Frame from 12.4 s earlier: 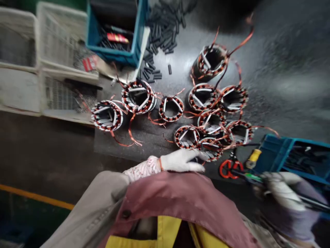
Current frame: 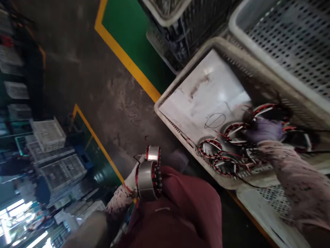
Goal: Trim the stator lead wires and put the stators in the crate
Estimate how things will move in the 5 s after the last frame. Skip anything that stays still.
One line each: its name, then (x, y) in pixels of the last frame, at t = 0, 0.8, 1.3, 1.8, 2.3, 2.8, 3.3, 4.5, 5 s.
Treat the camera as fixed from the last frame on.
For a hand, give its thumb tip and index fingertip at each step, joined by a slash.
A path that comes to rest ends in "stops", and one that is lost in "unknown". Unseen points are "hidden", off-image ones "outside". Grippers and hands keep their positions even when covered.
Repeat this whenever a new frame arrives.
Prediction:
pair of wound stators: (150, 174) (241, 106) (242, 112) (242, 112) (242, 112) hidden hidden hidden hidden
pair of wound stators: (254, 125) (255, 125) (265, 137) (265, 137) (265, 137) hidden hidden hidden hidden
left hand: (150, 158)/(155, 171) (239, 108)/(244, 103) unknown
right hand: (244, 132)/(253, 130) (241, 132)/(249, 125) (247, 243)/(245, 236) unknown

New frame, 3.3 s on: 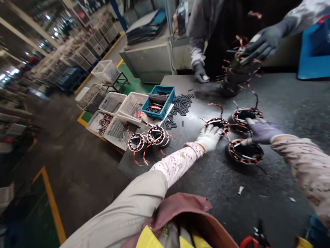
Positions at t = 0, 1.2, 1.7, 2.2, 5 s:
copper-wound stator: (217, 128) (188, 170) stops
copper-wound stator: (246, 119) (214, 169) stops
copper-wound stator: (245, 152) (205, 193) stops
left hand: (216, 141)/(221, 131) (182, 199)/(186, 191) (207, 245)/(214, 221) (177, 210)/(177, 214) (199, 224)/(211, 215)

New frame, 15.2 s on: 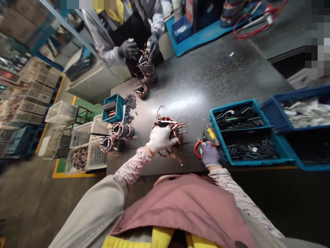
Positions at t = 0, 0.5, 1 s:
stack of wound stators: (168, 133) (170, 138) (174, 137)
left hand: (177, 139)/(170, 129) (179, 146)/(174, 133) (182, 147)/(180, 135)
right hand: (200, 150)/(200, 145) (237, 150)/(240, 154) (221, 138)/(223, 137)

